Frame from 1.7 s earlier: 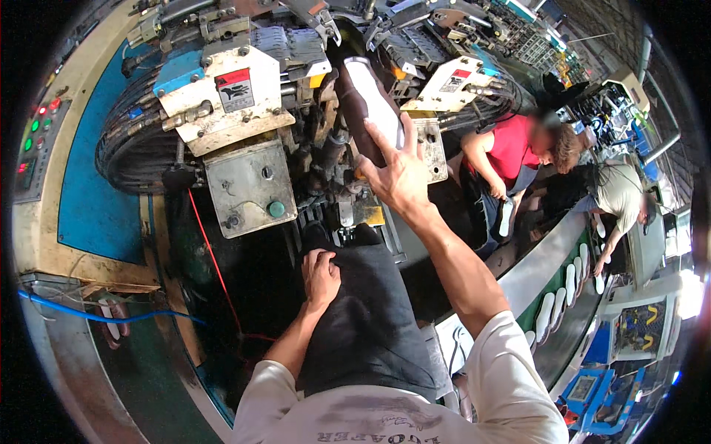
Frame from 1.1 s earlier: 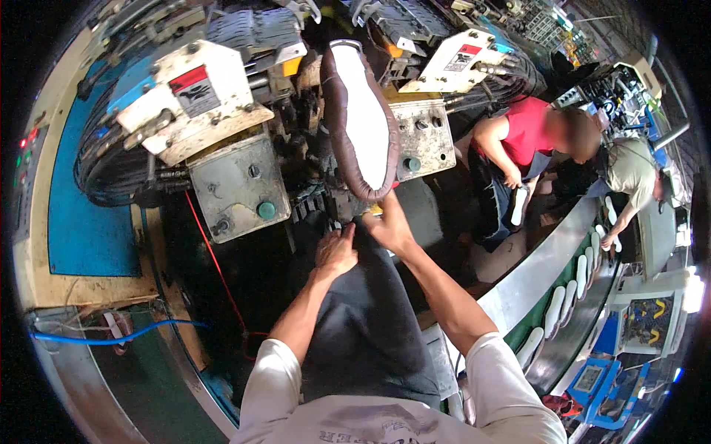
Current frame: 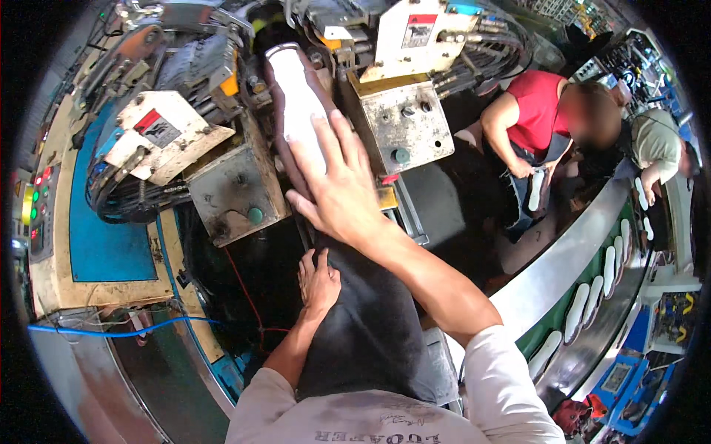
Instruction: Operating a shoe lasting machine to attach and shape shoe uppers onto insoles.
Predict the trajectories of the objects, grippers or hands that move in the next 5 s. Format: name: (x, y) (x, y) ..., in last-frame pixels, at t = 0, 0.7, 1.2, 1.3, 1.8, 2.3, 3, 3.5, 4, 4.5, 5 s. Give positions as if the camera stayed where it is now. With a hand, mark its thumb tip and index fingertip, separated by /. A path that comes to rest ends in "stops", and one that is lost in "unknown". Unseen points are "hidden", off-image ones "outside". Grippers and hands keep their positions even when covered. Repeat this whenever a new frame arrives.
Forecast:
brown shoe with white insole: (302, 120) (282, 64) (276, 52) (278, 51) (294, 127) stops
brown shoe with white insole: hidden hidden hidden hidden (458, 410) (461, 405) (406, 330) (389, 341) (383, 352) (383, 364) (385, 360)
left hand: (332, 269)/(325, 250) (329, 273)/(322, 253) (335, 274)/(330, 253) (331, 269)/(330, 250) (307, 252)/(306, 234) (362, 277)/(375, 259) (387, 345)/(394, 331) (370, 362)/(378, 332) (376, 316)/(385, 288) (379, 335)/(380, 303) (372, 330)/(380, 297)
right hand: (297, 196)/(297, 141) (272, 106)/(267, 61) (258, 97)/(256, 47) (262, 93)/(257, 48) (491, 412)/(505, 410) (450, 413)/(477, 404) (433, 342)/(424, 329) (412, 347)/(403, 347) (396, 358)/(408, 323) (375, 348)/(398, 312) (391, 357)/(401, 294)

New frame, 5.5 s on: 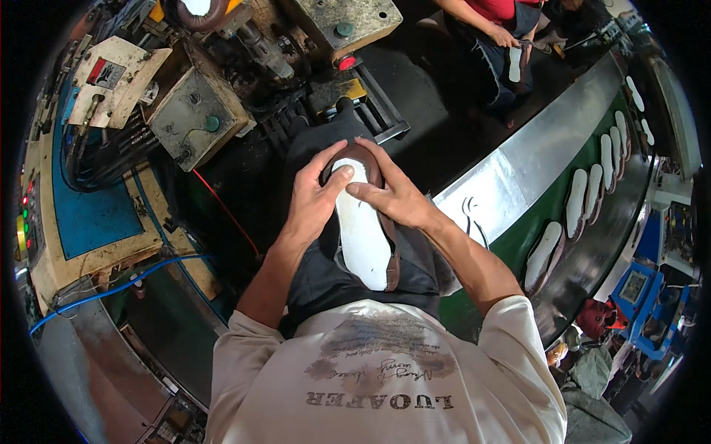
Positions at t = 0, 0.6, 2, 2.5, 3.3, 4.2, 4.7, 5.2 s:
brown shoe with white insole: (198, 9) (198, 9) (198, 9) (198, 9) (167, 58) (255, 205) (265, 157) (233, 126)
brown shoe with white insole: (362, 220) (369, 221) (360, 217) (352, 213) outside (203, 2) outside outside
left hand: (350, 168)/(348, 148) (355, 180)/(348, 158) (379, 216)/(403, 202) (399, 199)/(399, 199) (140, 104)/(194, 72) (244, 226)/(266, 204) (256, 180)/(269, 166) (260, 166)/(235, 133)
right hand: (350, 192)/(358, 141) (362, 187)/(370, 147) (402, 267)/(372, 258) (403, 264)/(365, 251) (272, 55)/(239, 17) (223, 52)/(196, 26) (193, 12)/outside (189, 42)/outside

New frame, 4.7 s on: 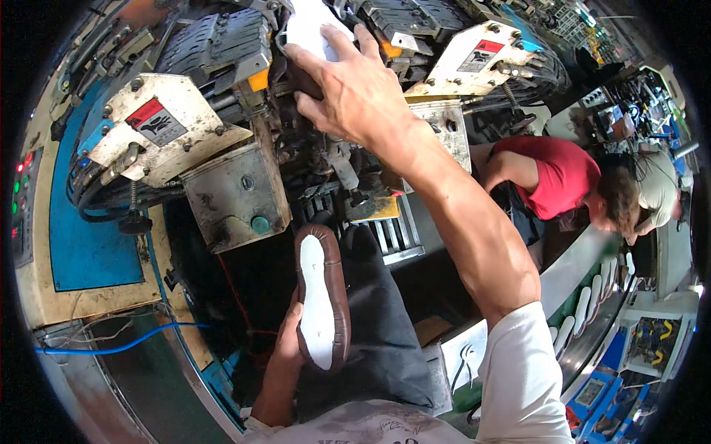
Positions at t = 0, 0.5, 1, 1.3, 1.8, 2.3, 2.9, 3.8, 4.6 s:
brown shoe with white insole: (321, 297) (328, 301) (318, 370) (239, 379) (131, 351) stops
brown shoe with white insole: (318, 42) (333, 67) stops
brown shoe with white insole: (512, 416) (512, 416) (512, 416) (512, 416) (512, 416) (492, 406) (518, 417) outside outside
left hand: (300, 307)/(309, 288) (334, 330)/(301, 270) (334, 383)/(291, 334) (244, 379)/(220, 355) (194, 315)/(189, 299) (346, 314)/(350, 300) (467, 392)/(476, 361) (396, 382)/(396, 336) (382, 377)/(385, 338)
right hand: (300, 98)/(291, 50) (298, 167)/(319, 77) (308, 359)/(325, 303) (327, 359)/(324, 337) (435, 341)/(430, 328) (475, 411)/(477, 417) (490, 402)/(491, 393) (388, 391)/(417, 334) (401, 395)/(412, 329)

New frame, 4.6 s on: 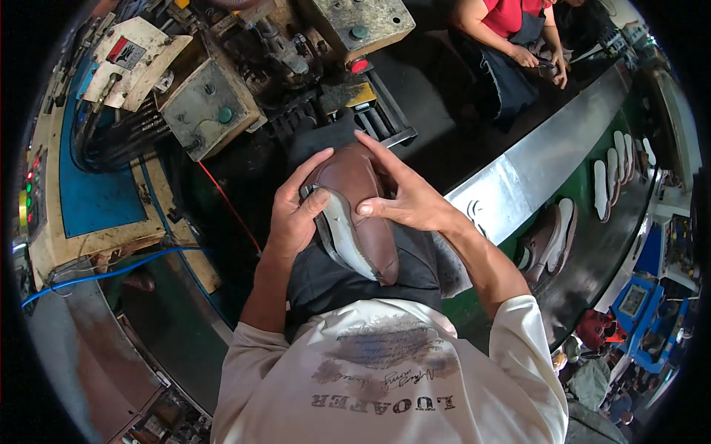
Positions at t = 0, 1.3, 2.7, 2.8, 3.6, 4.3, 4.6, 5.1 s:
brown shoe with white insole: outside outside (229, 7) (220, 16) (224, 187) (265, 135) (265, 136) (286, 151)
brown shoe with white insole: (354, 215) (376, 213) outside outside outside outside outside hidden
left hand: (328, 193)/(329, 153) (366, 249)/(357, 205) (222, 19)/(240, 20) (217, 30)/(237, 29) (210, 206)/(259, 183) (254, 153)/(295, 148) (252, 156)/(284, 150) (276, 158)/(290, 143)
right hand: (358, 217)/(357, 137) (400, 250)/(401, 207) (347, 89)/(315, 43) (332, 74)/(297, 28) (259, 54)/(231, 29) outside outside (313, 204)/(333, 154)

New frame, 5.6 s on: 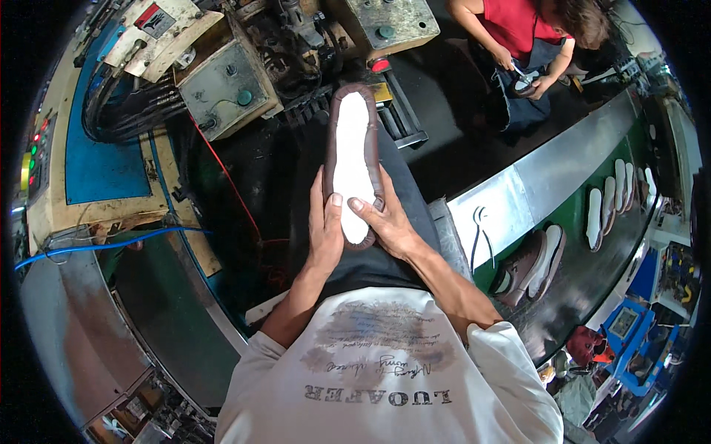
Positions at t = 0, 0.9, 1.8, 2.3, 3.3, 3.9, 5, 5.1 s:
brown shoe with white insole: (353, 166) (380, 208) (407, 202) (397, 207) (381, 206) (383, 202) (196, 255) (170, 277)
metal lasting pliers: (481, 233) (478, 237) (402, 226) (407, 226) (420, 214) (434, 196) (404, 184) (393, 184)
left hand: (339, 198)/(324, 168) (369, 212)/(355, 188) (380, 217)/(380, 174) (393, 194)/(384, 181) (380, 225)/(377, 183) (371, 184)/(376, 143) (218, 264)/(213, 251) (190, 280)/(178, 273)
right hand: (353, 202)/(368, 164) (474, 249)/(486, 238) (400, 237)/(399, 255) (422, 245)/(426, 243) (411, 221)/(421, 220) (417, 220)/(423, 216) (401, 207)/(401, 202) (389, 207)/(390, 202)

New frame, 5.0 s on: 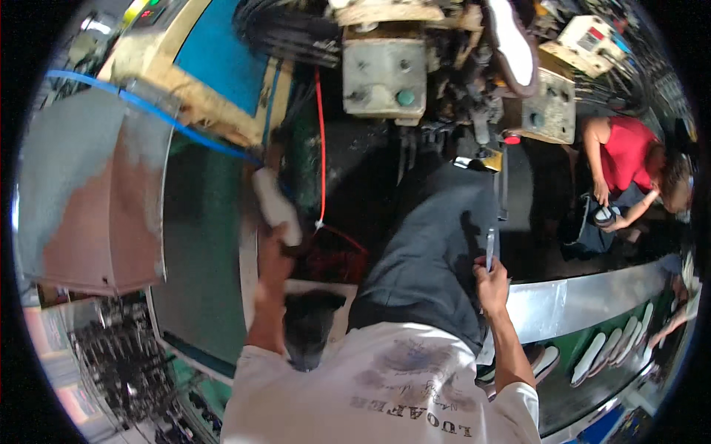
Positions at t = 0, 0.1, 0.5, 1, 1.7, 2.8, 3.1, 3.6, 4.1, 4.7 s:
brown shoe with white insole: (278, 206) (224, 207) (195, 157) stops
brown shoe with white insole: (512, 44) (512, 44) (512, 44) (513, 47) (474, 235) (477, 235) (437, 225) (203, 195) (243, 194) (243, 194)
brown shoe with white insole: (527, 358) (527, 358) (527, 358) (527, 358) (527, 358) (527, 358) (527, 358) (527, 358) (527, 358) (512, 364)
metal lasting pliers: (490, 251) (482, 246) (484, 253) (512, 271) (478, 264) (481, 259) (498, 246) (522, 277) (538, 312) (538, 312)
left hand: (284, 225)/(282, 210) (238, 220)/(228, 207) (319, 131)/(318, 124) (484, 29)/(485, 32) (441, 248)/(448, 226) (445, 277)/(446, 219) (418, 270)/(421, 216) (226, 214)/(218, 193) (335, 158)/(343, 137) (483, 241)/(494, 229)
right hand: (478, 268)/(478, 263) (468, 263)/(469, 259) (472, 254)/(465, 256) (496, 277)/(482, 284) (473, 279)/(481, 286) (475, 273)/(486, 263) (494, 267)/(499, 257) (509, 287)/(509, 287) (521, 329)/(532, 334) (506, 363)/(517, 363)

